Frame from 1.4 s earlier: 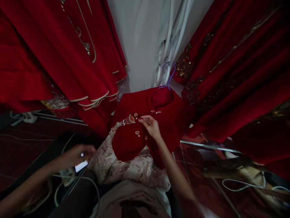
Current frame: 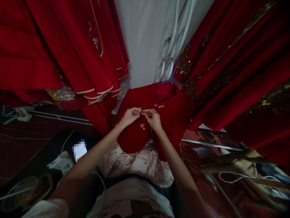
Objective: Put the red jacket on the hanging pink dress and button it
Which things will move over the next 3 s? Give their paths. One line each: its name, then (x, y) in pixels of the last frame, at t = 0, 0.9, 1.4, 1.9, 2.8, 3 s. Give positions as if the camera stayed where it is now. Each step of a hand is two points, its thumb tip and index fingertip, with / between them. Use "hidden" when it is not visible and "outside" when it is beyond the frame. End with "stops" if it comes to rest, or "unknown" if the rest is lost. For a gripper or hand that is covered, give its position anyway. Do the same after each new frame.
left hand: (140, 116)/(142, 111) (137, 121)/(140, 116) (143, 131)/(146, 129) (143, 128)/(144, 127) (142, 130)/(145, 128) (143, 130)/(144, 127)
right hand: (144, 113)/(143, 111) (150, 118)/(147, 117) (148, 133)/(151, 131) (147, 128)/(149, 127) stops

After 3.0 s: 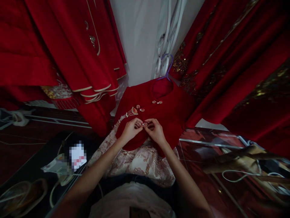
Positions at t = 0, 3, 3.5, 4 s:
right hand: (145, 126)/(146, 122) (152, 130)/(149, 130) (151, 131)/(149, 131) (149, 140)/(146, 136)

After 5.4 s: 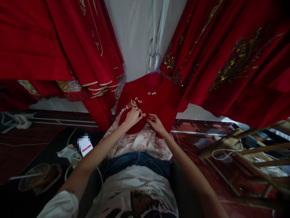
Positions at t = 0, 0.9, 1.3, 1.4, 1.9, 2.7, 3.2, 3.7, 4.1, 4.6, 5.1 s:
red jacket with floral clasps: (148, 105) (148, 105) (148, 105) (148, 105) (149, 105) (150, 103) (148, 106) (152, 86) (153, 86) (127, 106) (127, 106)
pink brocade dress: (140, 142) (140, 142) (140, 142) (140, 142) (140, 142) (140, 142) (140, 142) (140, 142) (140, 142) (145, 126) (144, 130)
left hand: (142, 115)/(141, 114) (138, 101)/(138, 99) (140, 101)/(139, 100) (140, 101)/(139, 100) (140, 99)/(139, 100) (155, 91)/(154, 92) (151, 91)/(149, 91) (147, 88)/(148, 83) (136, 87)/(136, 86) (134, 81)/(133, 85) (131, 98)/(127, 102)
right hand: (148, 120)/(149, 115) (146, 119)/(145, 114) (148, 118)/(147, 113) (149, 118)/(149, 113) (152, 115)/(151, 111) (151, 114)/(150, 111) (153, 85)/(153, 81) (168, 81)/(172, 85) (174, 81)/(177, 88) (181, 86)/(180, 87) (182, 102)/(180, 103)

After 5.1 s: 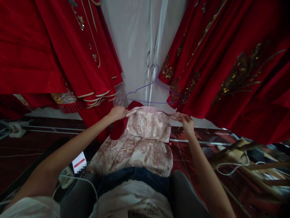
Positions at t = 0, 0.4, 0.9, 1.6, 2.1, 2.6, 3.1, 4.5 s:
left hand: (128, 109)/(124, 113) (154, 110)/(152, 111) (152, 117)/(151, 117) (152, 117)/(151, 118) (150, 116)/(150, 117) (154, 117)/(153, 118) (138, 99)/(141, 101) (127, 112)/(127, 111)
right hand: (181, 114)/(180, 115) (173, 111)/(171, 111) (195, 114)/(193, 112) (192, 108)/(191, 106) (203, 106)/(200, 107) (190, 95)/(188, 95) (177, 93)/(178, 97) (175, 94)/(175, 99)

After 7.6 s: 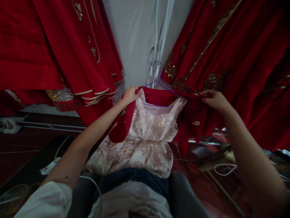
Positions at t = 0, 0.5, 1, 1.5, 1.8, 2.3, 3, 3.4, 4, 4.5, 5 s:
red jacket with floral clasps: (156, 99) (155, 100) (149, 111) (148, 112) (148, 113) (148, 114) (147, 114) (147, 116) (146, 113) stops
left hand: (141, 93)/(138, 93) (136, 95)/(135, 90) (149, 106)/(148, 102) (149, 108)/(148, 106) (150, 109)/(150, 107) (150, 109)/(149, 107) (150, 109)/(151, 108) (150, 109)/(151, 109) (142, 127)/(140, 115) (135, 132)/(135, 121) (143, 132)/(146, 124)
right hand: (203, 100)/(199, 96) (176, 101)/(179, 99) (153, 108)/(158, 103) (153, 108)/(154, 104) (153, 107)/(152, 104) (153, 107)/(152, 103) (151, 108)/(152, 104) (152, 108)/(151, 103) (146, 131)/(152, 113) (151, 125)/(151, 117) (164, 114)/(164, 111)

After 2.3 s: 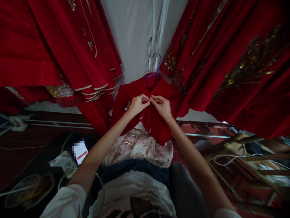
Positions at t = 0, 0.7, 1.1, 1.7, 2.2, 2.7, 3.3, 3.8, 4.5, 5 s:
left hand: (149, 102)/(149, 101) (149, 102)/(150, 101) (149, 102)/(150, 103) (142, 120)/(140, 109) (135, 125)/(135, 115) (143, 125)/(146, 118) (129, 106)/(130, 106) (131, 108)/(130, 104) (133, 104)/(133, 103) (129, 115)/(127, 112)
right hand: (152, 100)/(151, 97) (150, 101)/(151, 97) (151, 101)/(150, 96) (145, 124)/(151, 107) (151, 119)/(150, 111) (162, 106)/(163, 103) (139, 109)/(139, 106) (137, 106)/(139, 104) (135, 103)/(135, 101) (143, 114)/(141, 111)

